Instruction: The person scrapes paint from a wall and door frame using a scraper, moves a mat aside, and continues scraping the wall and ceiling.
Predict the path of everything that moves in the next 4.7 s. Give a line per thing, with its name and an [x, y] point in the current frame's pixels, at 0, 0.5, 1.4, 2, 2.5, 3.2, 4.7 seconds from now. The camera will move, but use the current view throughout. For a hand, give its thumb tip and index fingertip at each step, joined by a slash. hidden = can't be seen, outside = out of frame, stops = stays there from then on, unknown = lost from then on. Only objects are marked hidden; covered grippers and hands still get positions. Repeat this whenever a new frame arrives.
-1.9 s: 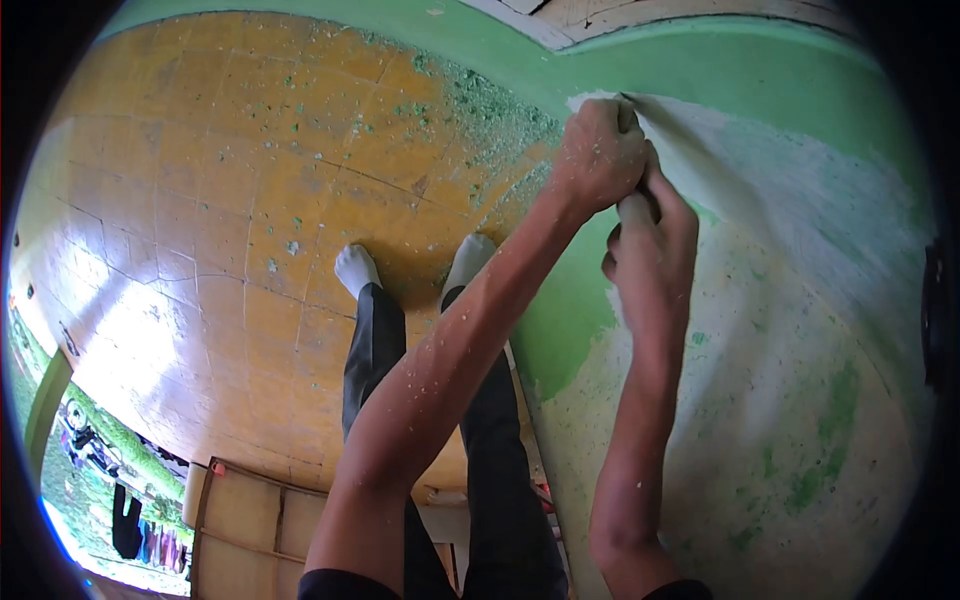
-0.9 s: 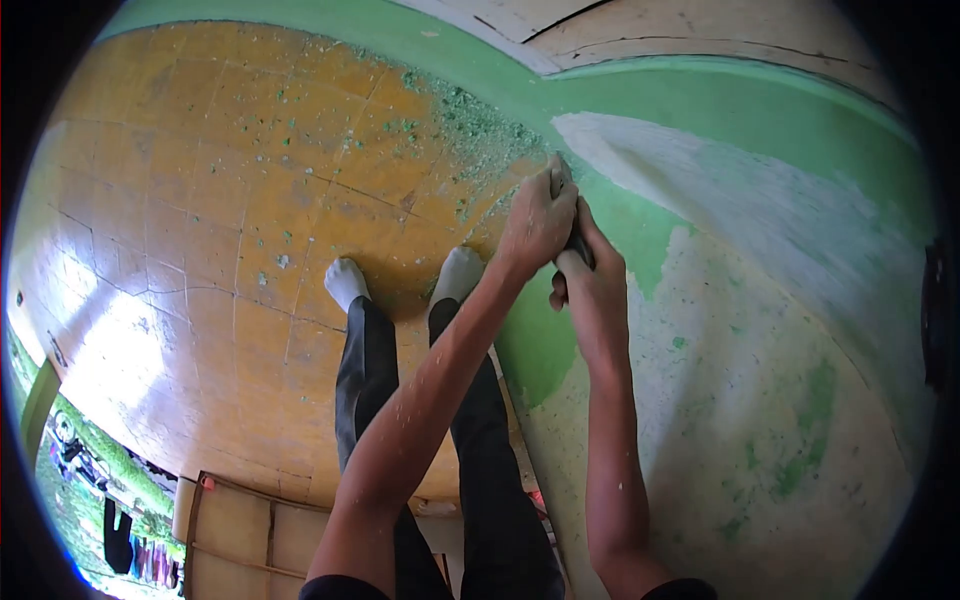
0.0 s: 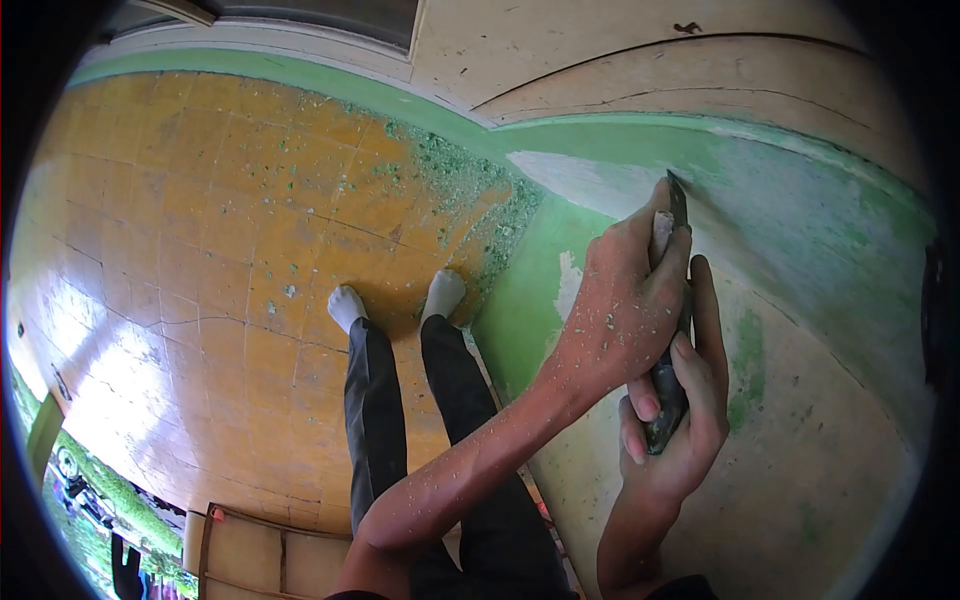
paint scraper with dark handle: [674, 307] [678, 316] [656, 299] [640, 292] [658, 309] [662, 308] [635, 296]
left hand: [683, 235]/[675, 218] [680, 224]/[659, 241] [669, 217]/[649, 227] [652, 211]/[632, 224] [651, 204]/[637, 222] [651, 204]/[636, 224] [636, 200]/[624, 222]
right hand: [697, 334]/[698, 272] [713, 305]/[697, 248] [682, 280]/[669, 239] [667, 280]/[656, 236] [684, 290]/[677, 244] [681, 283]/[663, 235] [649, 277]/[648, 233]

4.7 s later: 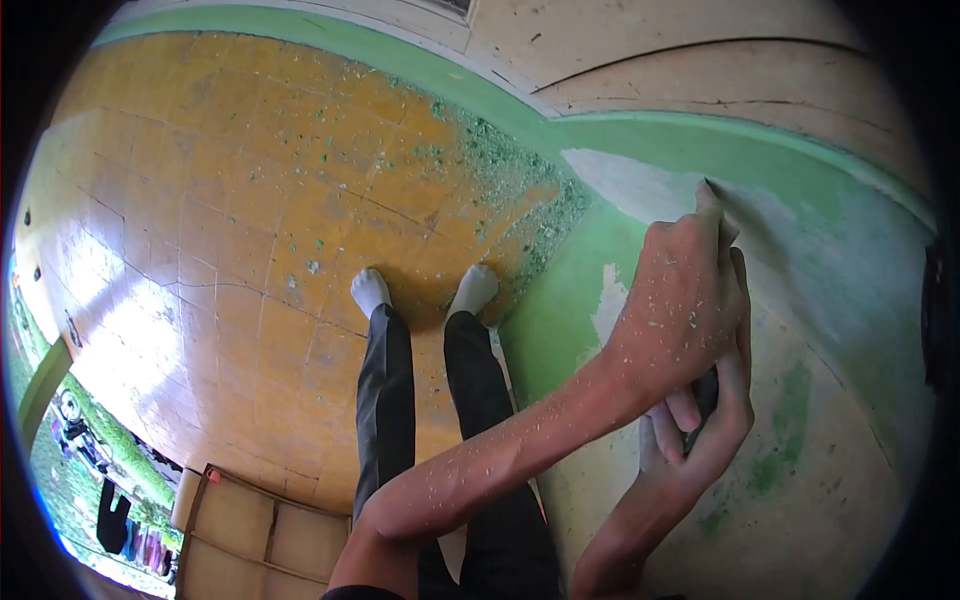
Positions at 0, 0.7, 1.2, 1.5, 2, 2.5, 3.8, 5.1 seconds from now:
paint scraper with dark handle: [705, 345] [672, 312] [682, 314] [662, 314] [697, 335] [669, 298] [664, 305] [655, 293]
left hand: [725, 229]/[704, 252] [683, 229]/[674, 235] [690, 219]/[679, 223] [674, 221]/[668, 225] [698, 230]/[689, 232] [668, 212]/[665, 204] [666, 213]/[659, 215] [654, 211]/[648, 214]
right hand: [729, 327]/[728, 270] [706, 317]/[680, 295] [680, 282]/[653, 267] [676, 289]/[644, 277] [702, 281]/[673, 268] [690, 277]/[657, 270] [666, 271]/[657, 248] [665, 257]/[644, 271]

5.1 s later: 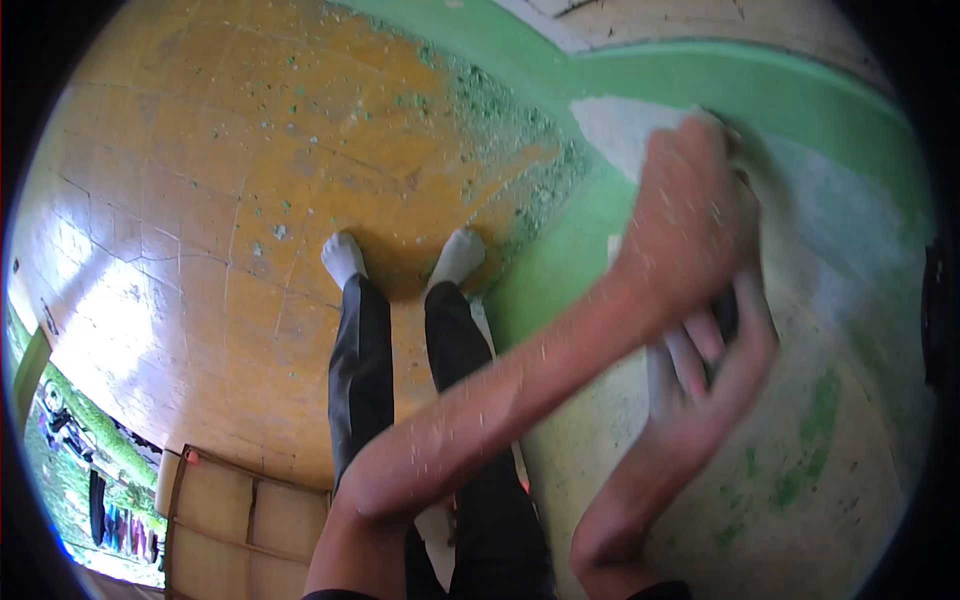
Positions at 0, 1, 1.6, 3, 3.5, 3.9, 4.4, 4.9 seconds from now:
paint scraper with dark handle: [720, 285] [691, 243] [631, 225] [712, 227] [689, 204] [691, 206] [669, 187] [497, 314]
left hand: [724, 176]/[711, 179] [679, 137]/[665, 131] [613, 194]/[584, 135] [709, 170]/[700, 198] [696, 160]/[693, 180] [684, 155]/[682, 172] [659, 144]/[660, 161] [383, 283]/[385, 285]
right hand: [738, 239]/[717, 255] [708, 202]/[679, 180] [638, 278]/[643, 209] [704, 250]/[709, 188] [675, 229]/[686, 177] [675, 218]/[680, 166] [651, 209]/[648, 162] [497, 319]/[495, 298]

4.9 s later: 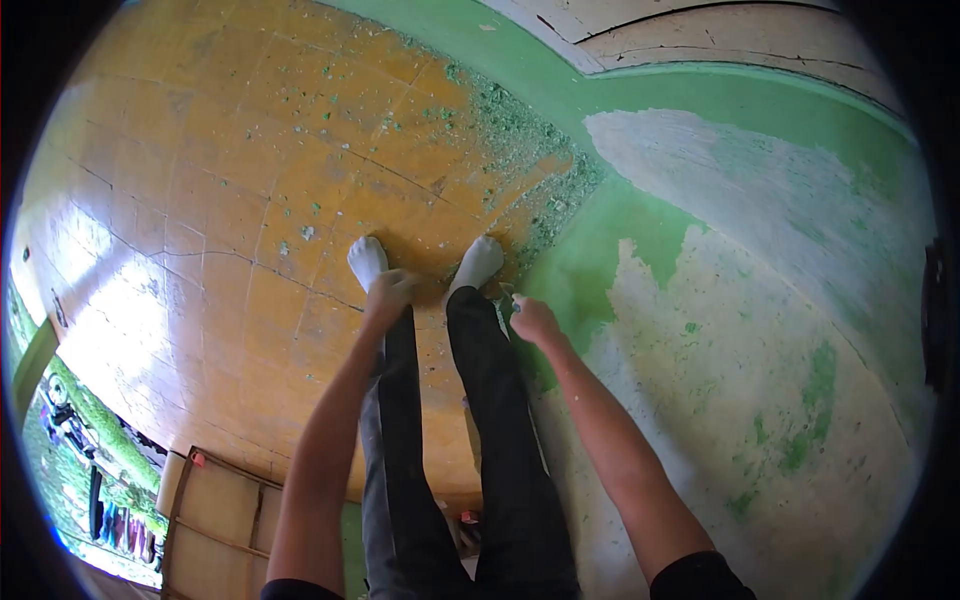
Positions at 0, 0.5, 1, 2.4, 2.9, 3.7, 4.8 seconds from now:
paint scraper with dark handle: [518, 310] [490, 279] [447, 364] [328, 349] [519, 157] [560, 140] [558, 142]
left hand: [414, 277]/[415, 281] [370, 272]/[365, 280] [352, 349]/[341, 348] [203, 54]/[197, 84] [464, 22]/[471, 26] [529, 39]/[520, 42] [504, 106]/[482, 103]
right hand: [518, 315]/[515, 297] [474, 259]/[477, 272] [443, 350]/[437, 358] [328, 330]/[364, 310] [539, 143]/[564, 151] [561, 134]/[585, 138] [561, 134]/[587, 142]

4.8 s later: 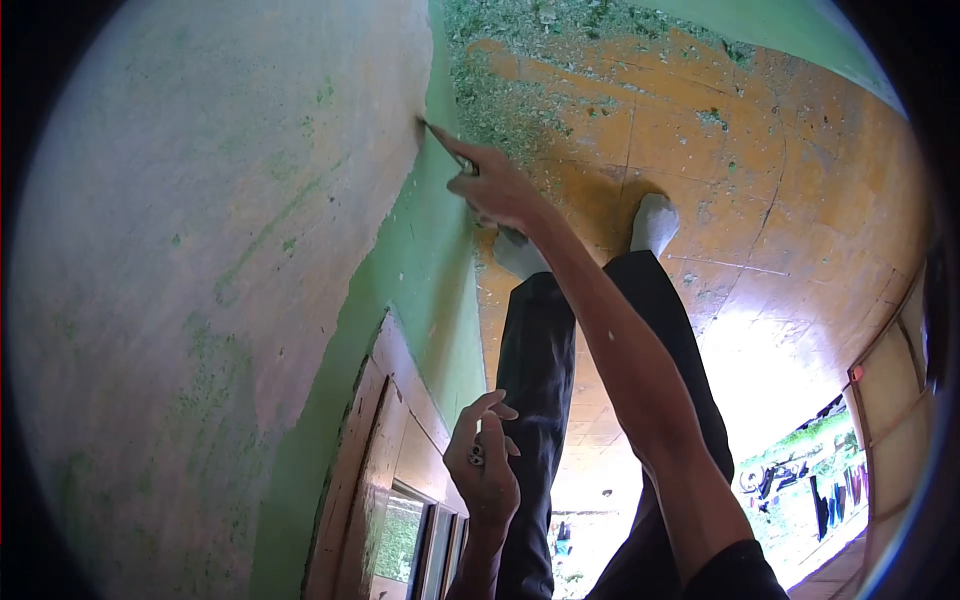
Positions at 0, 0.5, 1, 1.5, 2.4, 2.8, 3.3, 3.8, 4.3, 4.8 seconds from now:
paint scraper with dark handle: [471, 172] [469, 160] [473, 166] [473, 151] [470, 150] [479, 140] [487, 142] [474, 161] [478, 131] [476, 127]
left hand: [486, 412]/[497, 393] [476, 404]/[491, 384] [475, 397]/[493, 380] [445, 391]/[453, 370] [419, 379]/[397, 340] [417, 376]/[397, 335] [419, 373]/[397, 337] [422, 374]/[398, 337] [435, 372]/[408, 339] [433, 368]/[406, 332]
right hand: [459, 188]/[435, 130] [461, 172]/[438, 113] [466, 186]/[435, 134] [462, 158]/[439, 106] [449, 146]/[436, 103] [463, 135]/[436, 104] [471, 136]/[442, 109] [462, 158]/[434, 121] [465, 125]/[439, 89] [463, 121]/[438, 86]

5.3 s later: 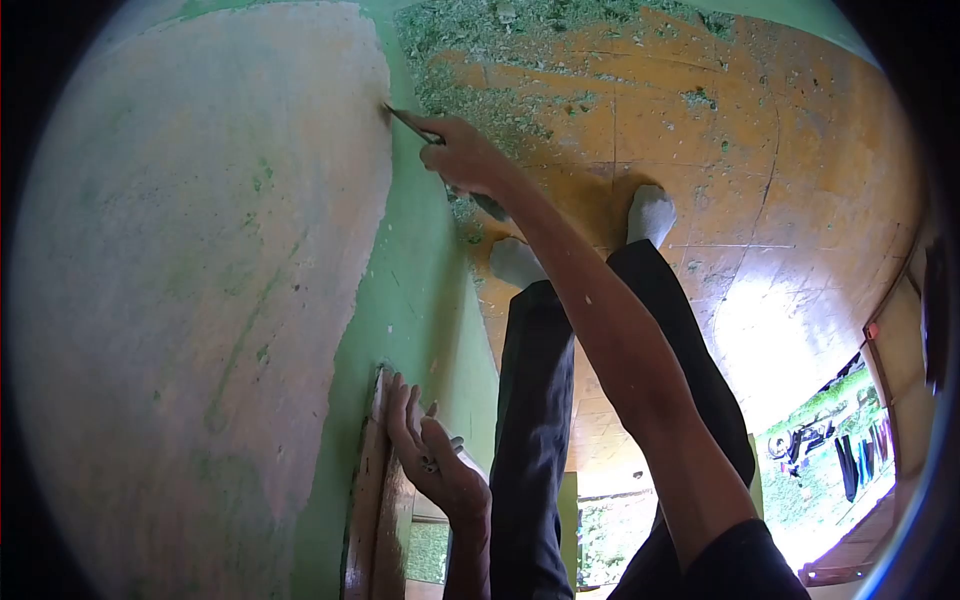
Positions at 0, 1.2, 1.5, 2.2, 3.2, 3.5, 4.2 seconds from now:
paint scraper with dark handle: [444, 156] [441, 132] [441, 129] [749, 294] outside outside outside
left hand: [425, 420]/[403, 382] [430, 425]/[409, 392] [431, 425]/[415, 394] [556, 467]/[555, 446] unknown
right hand: [436, 158]/[405, 122] [422, 128]/[395, 94] [423, 129]/[397, 98] [739, 292]/[739, 259] unknown

